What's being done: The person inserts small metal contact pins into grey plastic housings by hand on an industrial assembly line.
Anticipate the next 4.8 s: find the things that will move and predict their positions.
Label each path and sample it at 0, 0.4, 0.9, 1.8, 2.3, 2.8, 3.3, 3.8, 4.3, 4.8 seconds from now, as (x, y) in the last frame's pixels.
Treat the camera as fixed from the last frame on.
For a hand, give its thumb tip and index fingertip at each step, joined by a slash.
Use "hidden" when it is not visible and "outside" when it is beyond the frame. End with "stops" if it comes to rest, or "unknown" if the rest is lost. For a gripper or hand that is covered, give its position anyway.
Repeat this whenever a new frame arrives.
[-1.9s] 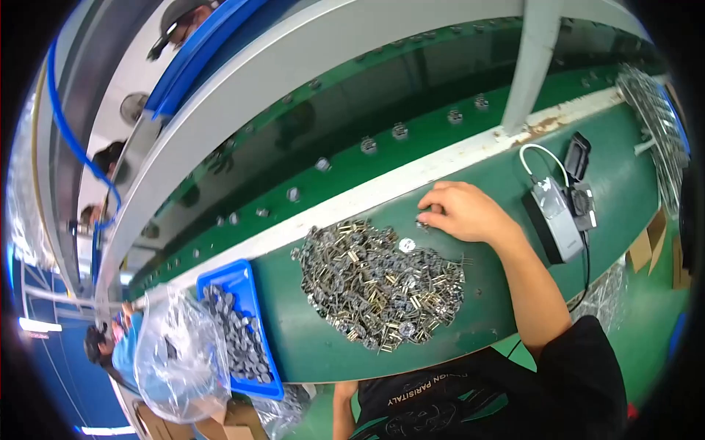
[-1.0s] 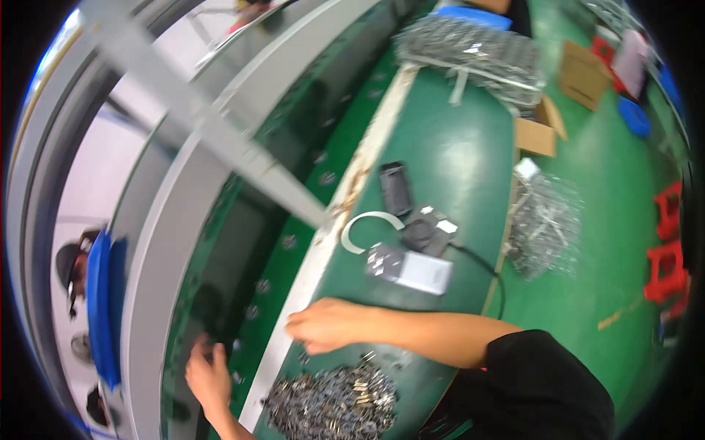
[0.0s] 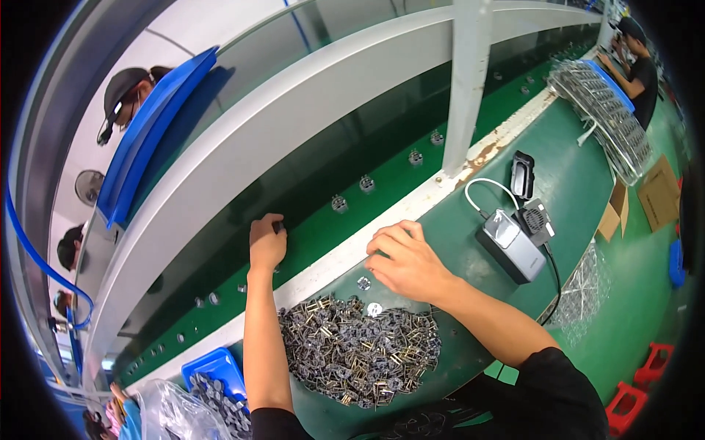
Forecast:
grey plastic housing: (279, 225) (309, 247) (332, 262) (343, 271) (286, 224) (307, 207) stops
grey plastic housing: (292, 250) (292, 250) (292, 250) (292, 250) (292, 250) (297, 242) (360, 282) (358, 271) (360, 275) (355, 279)
metal contact pin insert: (363, 284) (363, 284) (371, 272) (364, 285) (286, 226) hidden hidden hidden hidden hidden
left hand: (281, 229)/(278, 217) (326, 257)/(318, 236) (346, 275)/(349, 252) (363, 302)/(364, 270) (284, 224)/(283, 216) (302, 246)/(288, 242) (358, 306)/(356, 276) (362, 296)/(361, 264) (371, 296)/(375, 262) (370, 297)/(373, 265)
right hand: (376, 272)/(376, 269) (381, 274)/(380, 272) (378, 272)/(375, 260) (368, 287)/(369, 277) (371, 291)/(373, 279) (368, 286)/(370, 281) (364, 285)/(363, 276) (372, 278)/(368, 267) (380, 279)/(376, 270) (373, 284)/(369, 274)

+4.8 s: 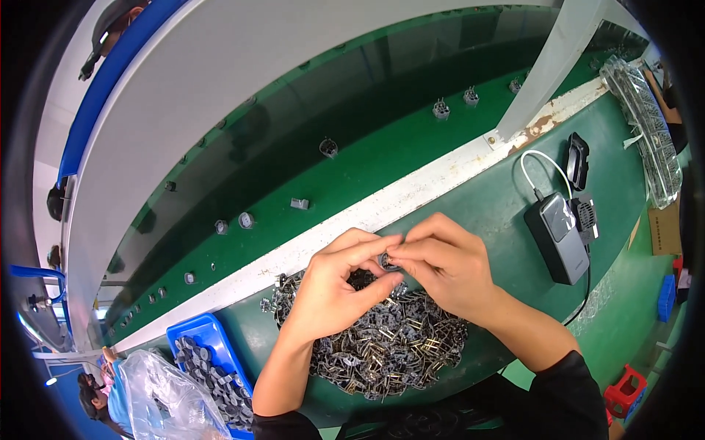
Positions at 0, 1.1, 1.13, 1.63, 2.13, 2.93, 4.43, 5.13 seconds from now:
grey plastic housing: (387, 261) (312, 170) stops
grey plastic housing: (300, 203) (320, 202) (319, 202) (351, 243) (377, 266) (294, 219) (331, 201) (331, 201)
grey plastic housing: (246, 220) (246, 220) (246, 220) (246, 220) (246, 220) (246, 220) (380, 262) (372, 254)
metal contact pin insert: hidden (385, 266) (385, 268) (392, 258) (385, 264) (295, 216) hidden hidden
metal contact pin insert: hidden hidden hidden hidden hidden (374, 271) (384, 259) (375, 253)
left hand: (392, 275)/(403, 235) (323, 210)/(320, 189) (323, 211)/(319, 189) (363, 259)/(355, 221) (400, 279)/(375, 253) (297, 221)/(295, 208) (387, 277)/(388, 242) (361, 259)/(369, 236)
right hand: (399, 259)/(398, 249) (395, 270)/(388, 262) (395, 267)/(386, 258) (398, 268)/(387, 255) (395, 264)/(395, 255) (380, 277)/(374, 260) (392, 262)/(389, 254) (393, 272)/(382, 257)

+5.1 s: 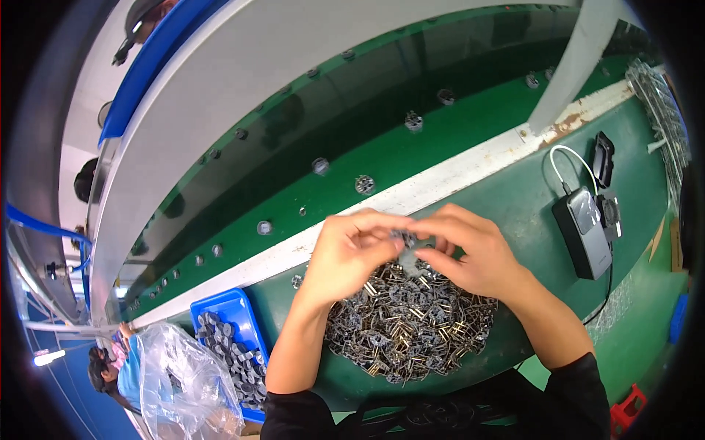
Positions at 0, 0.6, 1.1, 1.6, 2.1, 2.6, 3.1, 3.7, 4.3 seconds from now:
grey plastic housing: (403, 239) (370, 182) stops
grey plastic housing: hidden hidden hidden hidden hidden (416, 253) (427, 245) (337, 157) (360, 143)
grey plastic housing: hidden hidden hidden hidden hidden (377, 266) (398, 259) (345, 209) (303, 169)
metal contact pin insert: hidden (447, 216) (487, 183) (474, 201) (454, 220) (430, 250) (429, 245) (336, 157) hidden
left hand: (394, 241)/(402, 219) (253, 287)/(252, 282) (257, 372)/(234, 380) (234, 336)/(218, 330) (227, 311)/(219, 305) (408, 273)/(411, 235) (428, 266)/(427, 225) (332, 157)/(335, 151) (309, 163)/(314, 155)
right hand: (424, 255)/(415, 239) (455, 219)/(446, 207) (492, 163)/(474, 171) (472, 192)/(465, 192) (453, 217)/(453, 206) (437, 251)/(434, 240) (435, 244)/(434, 235) (425, 259)/(413, 248) (430, 249)/(429, 243)

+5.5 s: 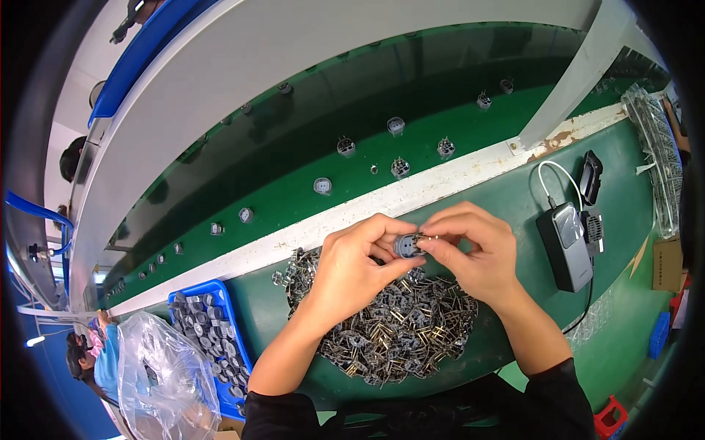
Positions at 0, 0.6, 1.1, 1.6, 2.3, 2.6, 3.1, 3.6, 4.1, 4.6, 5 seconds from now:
grey plastic housing: (395, 125) (395, 125) (395, 125) (411, 120) (390, 235) (405, 256) (373, 206) (294, 159) (325, 141) stops
grey plastic housing: (323, 186) (323, 186) (323, 186) (323, 186) (323, 186) (323, 186) (323, 186) (323, 186) (389, 155) (415, 223) (420, 228)
grey plastic housing: (407, 245) (386, 219) (304, 163) (370, 131) stops
metal contact pin insert: (422, 241) (386, 222) hidden hidden hidden hidden hidden hidden hidden hidden hidden
metal contact pin insert: hidden hidden (412, 276) (414, 258) (422, 232) (410, 254) (375, 205) hidden hidden hidden hidden
metal contact pin insert: hidden hidden hidden hidden hidden hidden hidden (404, 268) (429, 239) (423, 222) (422, 227)
left hand: (415, 262)/(408, 229) (375, 225)/(380, 202) (291, 161)/(286, 155) (408, 121)/(417, 107) (411, 250)/(373, 224) (428, 269)/(391, 245) (363, 202)/(364, 191) (290, 153)/(285, 146) (388, 169)/(387, 147) (412, 240)/(418, 208) (418, 244)/(422, 213)
right hand: (423, 243)/(426, 232) (421, 250)/(412, 232) (418, 282)/(411, 277) (418, 267)/(409, 260) (430, 240)/(431, 225) (419, 254)/(419, 245) (411, 259)/(403, 242) (414, 275)/(404, 267) (437, 236)/(435, 227) (428, 225)/(432, 215) (427, 228)/(431, 218)

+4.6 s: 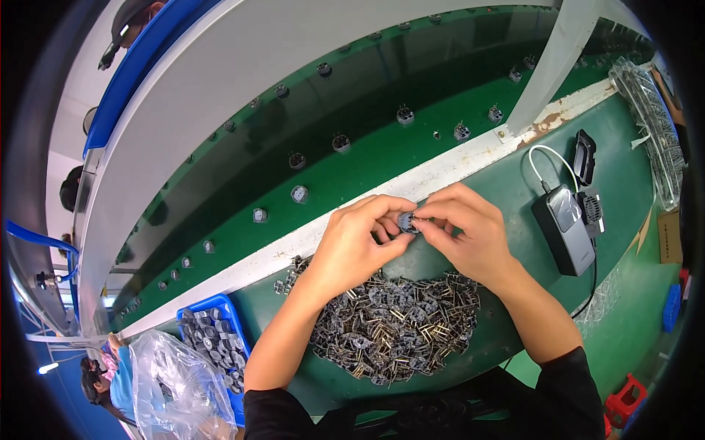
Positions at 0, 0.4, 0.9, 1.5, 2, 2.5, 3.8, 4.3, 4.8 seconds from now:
grey plastic housing: (407, 222) (413, 228) (287, 186) (313, 156) stops
grey plastic housing: (300, 195) (300, 195) (300, 195) (300, 195) (301, 200) (331, 219) (277, 211) hidden hidden
metal contact pin insert: (414, 220) (414, 225) (285, 185) hidden hidden hidden hidden hidden hidden
metal contact pin insert: hidden hidden hidden (373, 248) (414, 232) (418, 242) (282, 207) hidden hidden
metal contact pin insert: hidden hidden hidden hidden hidden hidden hidden (399, 266) (397, 245)
left hand: (406, 238)/(408, 206) (412, 242)/(413, 211) (282, 189)/(282, 179) (312, 187)/(306, 167) (347, 194)/(347, 180) (378, 229)/(374, 200) (281, 209)/(279, 201) (315, 197)/(318, 172) (324, 206)/(327, 188)
right hand: (419, 222)/(422, 212) (419, 226)/(421, 216) (400, 260)/(387, 248) (378, 258)/(372, 245) (430, 227)/(413, 221) (419, 235)/(411, 231) (402, 260)/(387, 245) (407, 266)/(405, 258) (407, 251)/(401, 240)

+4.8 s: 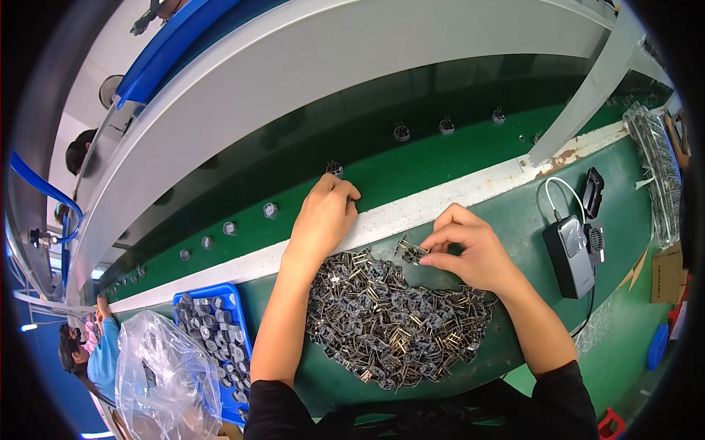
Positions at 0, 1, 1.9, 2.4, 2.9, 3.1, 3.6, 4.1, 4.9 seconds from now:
grey plastic housing: hidden (414, 232) (413, 240) (319, 217) (334, 210) stops
grey plastic housing: (270, 210) (270, 210) (270, 210) (270, 210) (306, 192) (308, 186) (360, 201) (423, 247) (423, 246)
metal contact pin insert: (420, 254) (442, 237) (415, 240) (319, 215) hidden hidden hidden hidden hidden
left hand: (348, 208)/(353, 191) (417, 249)/(413, 217) (414, 253)/(416, 229) (314, 215)/(309, 210) (309, 203)/(306, 178) (319, 196)/(314, 171) (358, 211)/(365, 185) (416, 264)/(419, 236) (421, 263)/(425, 236)
right hand: (428, 262)/(425, 250) (444, 234)/(444, 222) (426, 248)/(427, 233) (422, 260)/(407, 243) (442, 243)/(429, 236) (445, 251)/(429, 238) (441, 240)/(443, 233) (435, 249)/(439, 239) (430, 248)/(432, 240)

